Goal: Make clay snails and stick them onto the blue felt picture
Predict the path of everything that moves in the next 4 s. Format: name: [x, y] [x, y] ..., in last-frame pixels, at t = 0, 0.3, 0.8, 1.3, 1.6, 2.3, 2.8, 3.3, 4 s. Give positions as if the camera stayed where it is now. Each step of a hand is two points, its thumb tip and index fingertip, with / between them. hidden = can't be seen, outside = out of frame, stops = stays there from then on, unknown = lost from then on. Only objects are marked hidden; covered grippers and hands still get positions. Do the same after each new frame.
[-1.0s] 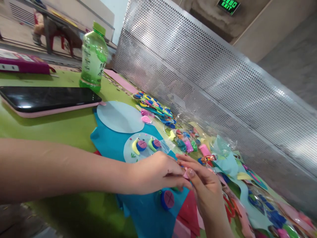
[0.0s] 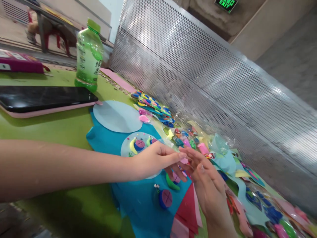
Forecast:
small piece of pink clay: [184, 161] [184, 161] [183, 162] [181, 163] [182, 169] [187, 160] [185, 160] [185, 160] hidden
left hand: [187, 154]/[190, 175] [189, 173]/[186, 175] [189, 154]/[186, 169] [192, 170]/[175, 173] [191, 162]/[181, 182] [188, 157]/[183, 172] [195, 164]/[199, 185] [189, 159]/[181, 169] [183, 156]/[173, 169]
right hand: [198, 162]/[189, 150] [196, 163]/[186, 152] [197, 164]/[187, 153] [188, 168]/[181, 158] [182, 170]/[182, 166] [190, 167]/[191, 164] [183, 168]/[185, 156] [189, 159]/[188, 148] [202, 150]/[196, 145]

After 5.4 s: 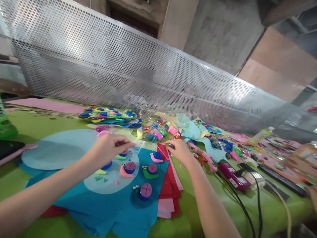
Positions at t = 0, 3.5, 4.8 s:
black clay in clear wrapper: hidden [172, 142] [152, 154]
left hand: [135, 144]/[132, 150] [127, 137]/[127, 132] [135, 152]/[134, 151]
right hand: [168, 146]/[164, 144] [172, 136]/[170, 132] [154, 153]/[151, 151]

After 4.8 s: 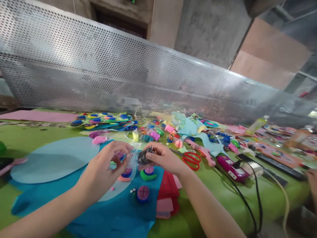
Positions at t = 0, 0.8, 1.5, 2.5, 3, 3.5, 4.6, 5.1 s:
black clay in clear wrapper: [145, 156] [144, 159] [156, 141] [172, 141] hidden hidden [176, 150] [176, 150]
left hand: [128, 156]/[126, 155] [130, 159]/[133, 164] [129, 149]/[132, 151] [134, 169]/[148, 147] [135, 167]/[145, 146] [134, 164]/[143, 148] [137, 156]/[136, 142] [135, 156]/[137, 155]
right hand: [146, 155]/[144, 153] [141, 159]/[142, 157] [157, 138]/[155, 140] [168, 142]/[170, 140] [172, 143]/[175, 140] [169, 141]/[172, 138] [143, 157]/[139, 158] [144, 154]/[139, 155]

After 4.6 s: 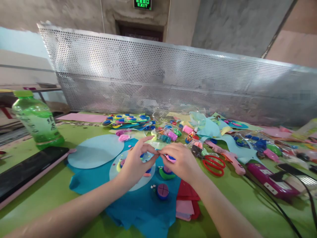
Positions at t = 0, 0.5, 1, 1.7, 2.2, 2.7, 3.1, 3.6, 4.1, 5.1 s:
left hand: [157, 154]/[155, 140] [155, 153]/[157, 152] [155, 152]/[156, 146] [154, 153]/[156, 145] [155, 155]/[156, 148] [154, 155]/[157, 147] [155, 157]/[157, 155] [155, 161]/[159, 153] [155, 164]/[158, 157] [153, 159]/[157, 153]
right hand: [162, 155]/[158, 155] [163, 152]/[158, 152] [168, 145]/[170, 153] [178, 145]/[176, 147] [177, 146]/[176, 149] [179, 146]/[178, 150] [178, 146]/[177, 151] [175, 148]/[176, 151] [171, 148]/[172, 151] [169, 154]/[172, 155]

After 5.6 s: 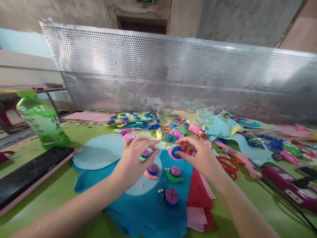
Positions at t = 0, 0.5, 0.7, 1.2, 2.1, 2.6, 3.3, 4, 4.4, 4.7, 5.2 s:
pink clay snail with blue shell: [176, 153] [176, 159] [176, 161] [176, 162] [177, 162] [176, 163] [176, 163] [188, 142] [196, 136] stops
left hand: [156, 150]/[161, 143] [159, 156]/[166, 149] [156, 157]/[168, 148] [155, 157]/[169, 150] [160, 156]/[164, 142] [163, 158]/[165, 149] [162, 158]/[165, 150] [164, 151]/[167, 137] [179, 149]/[182, 132] stops
right hand: [176, 152]/[176, 144] [177, 160]/[176, 149] [178, 161]/[177, 150] [177, 162]/[176, 151] [178, 164]/[178, 151] [177, 166]/[176, 154] [177, 165]/[176, 153] [191, 138]/[191, 134] [197, 134]/[199, 131] stops

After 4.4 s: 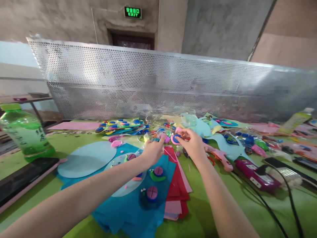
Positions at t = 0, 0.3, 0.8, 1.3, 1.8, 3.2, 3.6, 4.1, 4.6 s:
pink clay snail with blue shell: [176, 139] [176, 139] [176, 138] [174, 141] [155, 157] [145, 173] stops
left hand: [164, 151]/[166, 135] [163, 152]/[165, 134] [163, 150]/[166, 135] [159, 146]/[155, 136] [136, 154]/[135, 141] [136, 170]/[138, 145] [137, 170]/[142, 149] [137, 175]/[139, 151] [136, 174]/[138, 149]
right hand: [177, 137]/[179, 134] [177, 136]/[179, 133] [177, 136]/[178, 133] [174, 139]/[175, 135] [156, 156]/[156, 149] [147, 176]/[143, 166] stops

